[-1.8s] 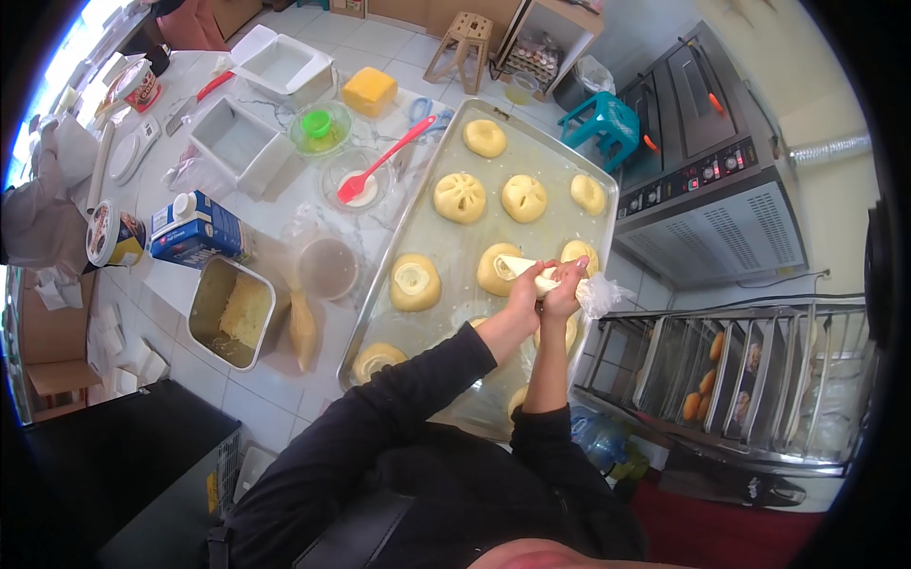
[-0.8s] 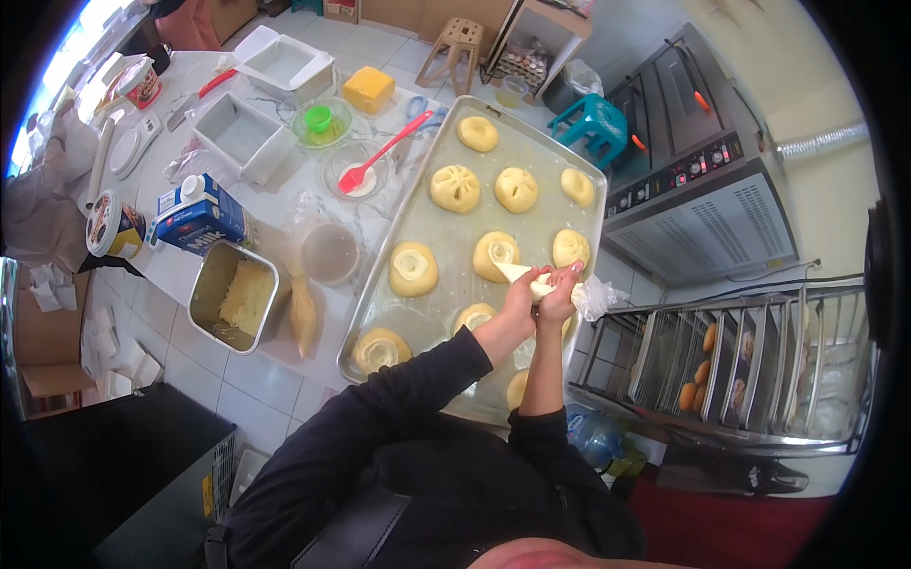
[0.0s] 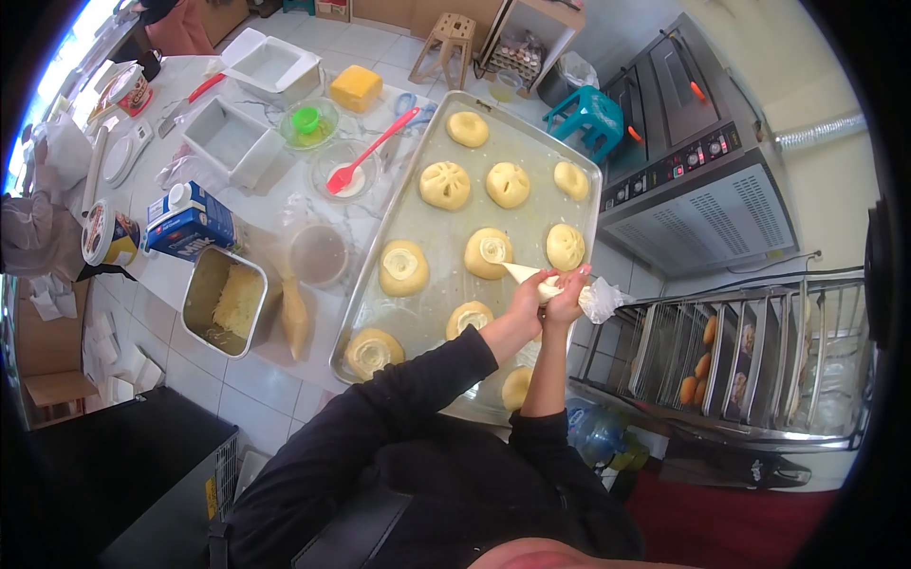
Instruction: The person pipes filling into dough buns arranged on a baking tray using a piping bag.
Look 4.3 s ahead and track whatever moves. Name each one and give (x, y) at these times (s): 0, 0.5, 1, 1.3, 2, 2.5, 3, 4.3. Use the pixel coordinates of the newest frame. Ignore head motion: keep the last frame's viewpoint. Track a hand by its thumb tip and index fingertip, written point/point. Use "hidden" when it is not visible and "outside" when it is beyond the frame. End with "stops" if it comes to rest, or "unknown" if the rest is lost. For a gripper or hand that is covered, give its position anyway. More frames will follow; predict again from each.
clear piping bag of cream filling: (552, 286) (553, 274) (550, 259) (541, 255) (535, 272) (531, 383) (236, 466) (457, 410)
left hand: (545, 272)/(558, 273) (547, 261)/(561, 263) (544, 247)/(558, 247) (537, 240)/(549, 242) (528, 255)/(541, 254) (529, 375)/(519, 353) (220, 466)/(209, 435) (449, 406)/(458, 375)
right hand: (590, 269)/(561, 276) (591, 257)/(571, 275) (587, 239)/(567, 258) (579, 230)/(552, 243) (572, 250)/(551, 273) (556, 391)/(554, 368) (446, 437)/(441, 414) (486, 450)/(499, 393)

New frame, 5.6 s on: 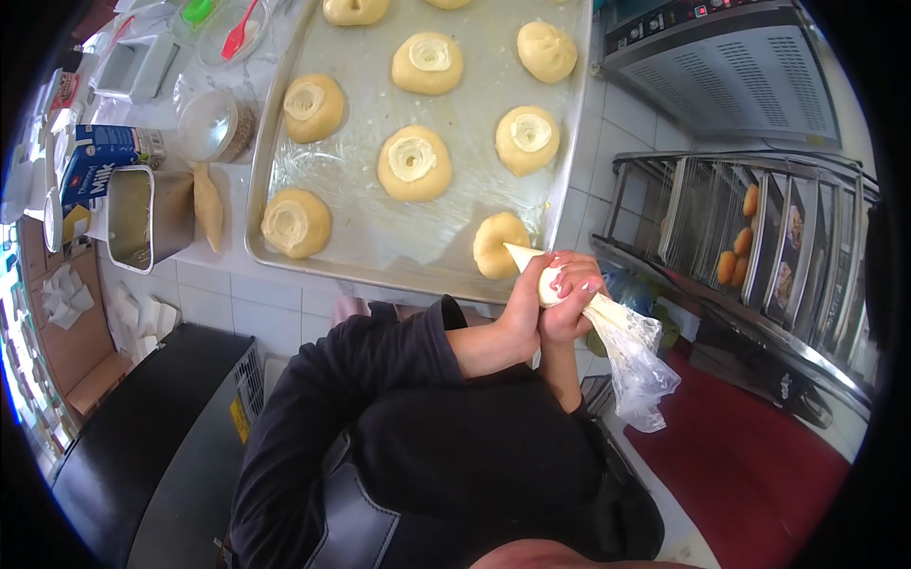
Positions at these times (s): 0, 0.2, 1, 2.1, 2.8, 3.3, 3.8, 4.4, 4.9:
left hand: (548, 256)/(570, 259) (547, 261)/(569, 263) (549, 265)/(572, 266) (542, 246)/(572, 248) (549, 255)/(579, 256) (530, 248)/(561, 247) (548, 265)/(577, 265) (534, 243)/(563, 243) (538, 265)/(567, 265)
right hand: (594, 288)/(565, 294) (589, 286)/(561, 294) (594, 280)/(568, 291) (603, 258)/(576, 278) (614, 263)/(584, 284) (600, 255)/(572, 277) (616, 271)/(586, 292) (608, 247)/(577, 270) (609, 270)/(580, 293)

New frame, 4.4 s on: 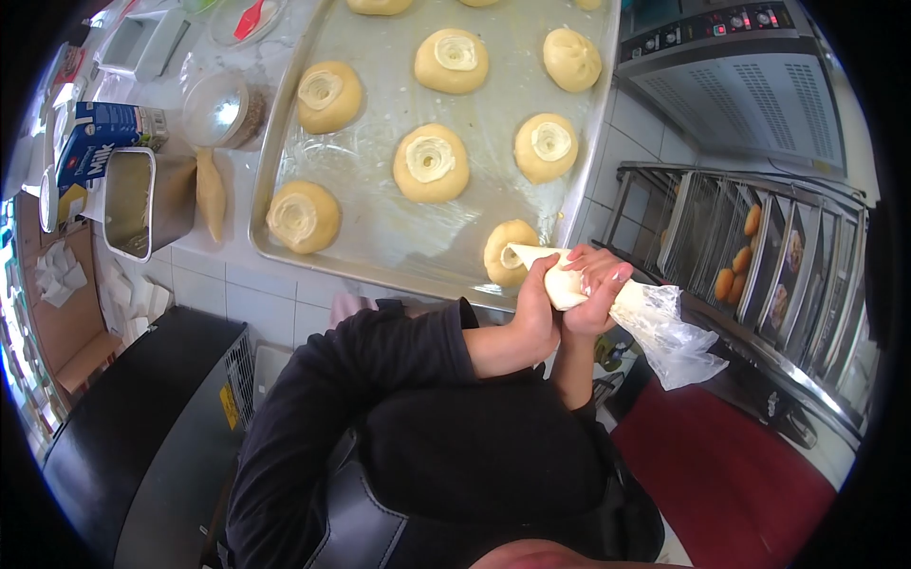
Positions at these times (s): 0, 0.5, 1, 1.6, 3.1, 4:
clear piping bag of cream filling: (581, 290) (582, 310) (592, 292) (579, 304) (583, 317) (585, 282)
left hand: (549, 256)/(577, 257) (552, 278)/(580, 279) unknown
right hand: (627, 269)/(594, 288) (625, 291)/(594, 310) (641, 276)/(608, 295) (624, 283)/(593, 306) (626, 297)/(596, 320) (631, 262)/(600, 286)

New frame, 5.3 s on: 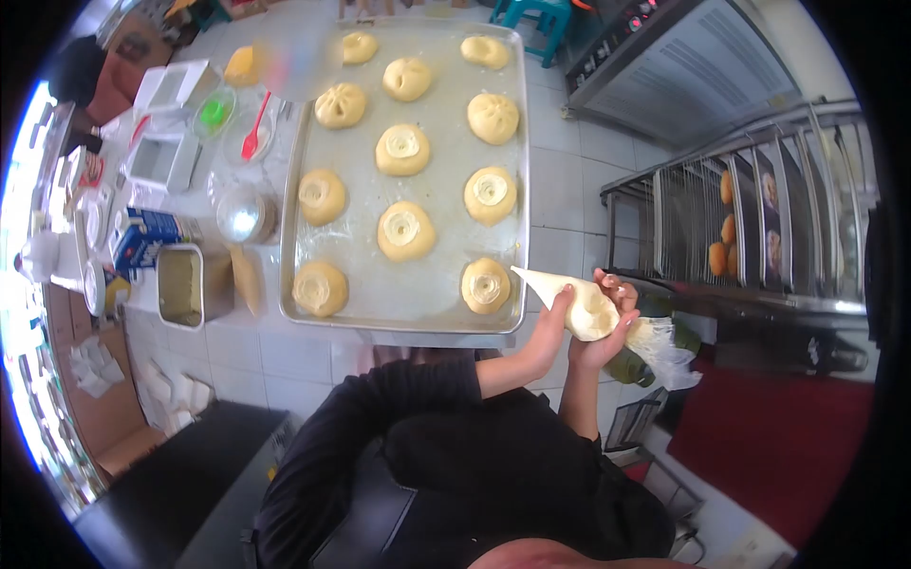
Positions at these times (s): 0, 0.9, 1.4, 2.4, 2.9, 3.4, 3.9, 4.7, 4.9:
clear piping bag of cream filling: (592, 310) (713, 322) (730, 217) outside outside outside (493, 4) stops
left hand: (566, 288)/(577, 286) (709, 330)/(717, 322) (727, 219)/(735, 208) outside outside (487, 22)/(473, 14) (489, 24)/(484, 19) (490, 26)/(486, 18) (485, 24)/(478, 16)
right hand: (637, 313)/(617, 292) (701, 325)/(701, 316) (715, 200)/(714, 191) outside outside outside outside/(495, 3) outside/(491, 1) outside

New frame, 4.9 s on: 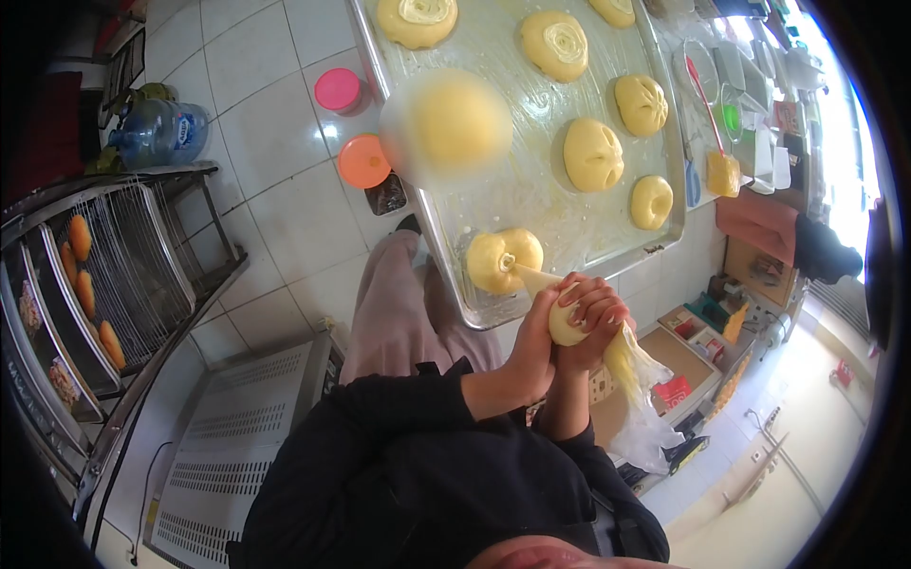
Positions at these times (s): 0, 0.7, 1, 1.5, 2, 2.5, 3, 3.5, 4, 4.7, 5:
left hand: (555, 290)/(577, 295) (559, 292)/(580, 293) (557, 287)/(579, 290) (565, 283)/(587, 284) (552, 303)/(573, 305) (549, 276)/(580, 279) (546, 303)/(575, 308) (549, 275)/(582, 280) (534, 303)/(567, 303) (547, 273)/(581, 280) (528, 278)/(565, 279)
right hand: (621, 317)/(588, 329) (621, 312)/(596, 324) (614, 311)/(588, 322) (629, 313)/(600, 323) (619, 321)/(592, 335) (625, 304)/(594, 317) (622, 322)/(596, 339) (626, 303)/(600, 316) (609, 321)/(588, 339) (622, 304)/(599, 313) (610, 302)/(586, 318)

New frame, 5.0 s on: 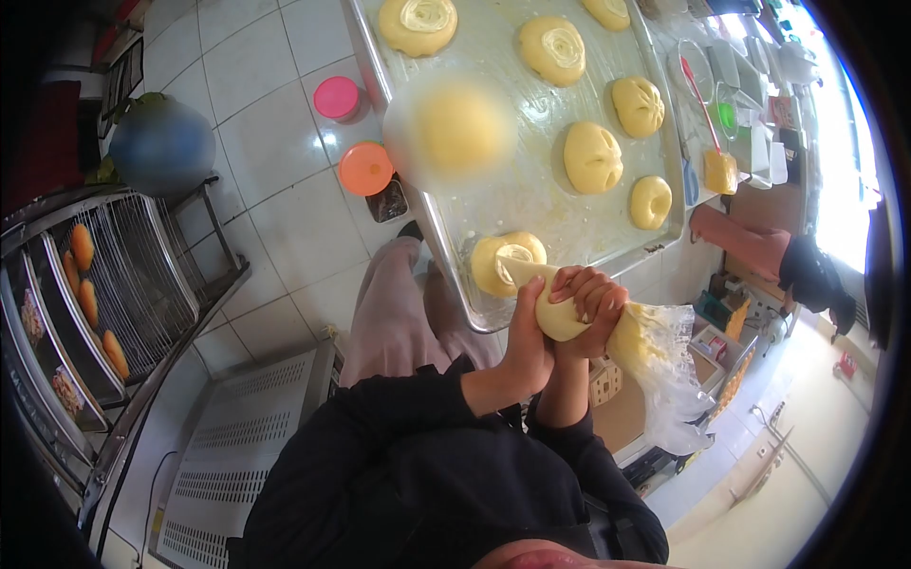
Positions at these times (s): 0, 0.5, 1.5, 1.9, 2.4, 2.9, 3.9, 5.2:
clear piping bag of cream filling: (581, 313) (589, 337) (635, 320) (721, 287) (758, 233) (824, 286) (794, 316) (721, 241)
left hand: (533, 279)/(569, 280) (543, 307)/(575, 307) (587, 283)/(616, 285) (702, 251)/(710, 259) (767, 262)/(739, 206) (820, 292)/(836, 273) (799, 328)/(810, 326) (701, 219)/(710, 217)
right hand: (614, 300)/(591, 316) (617, 322)/(598, 341) (678, 322)/(646, 315) (753, 285)/(729, 281) (759, 218)/(747, 233) (810, 292)/(818, 274) (798, 279)/(790, 263) (752, 232)/(724, 248)

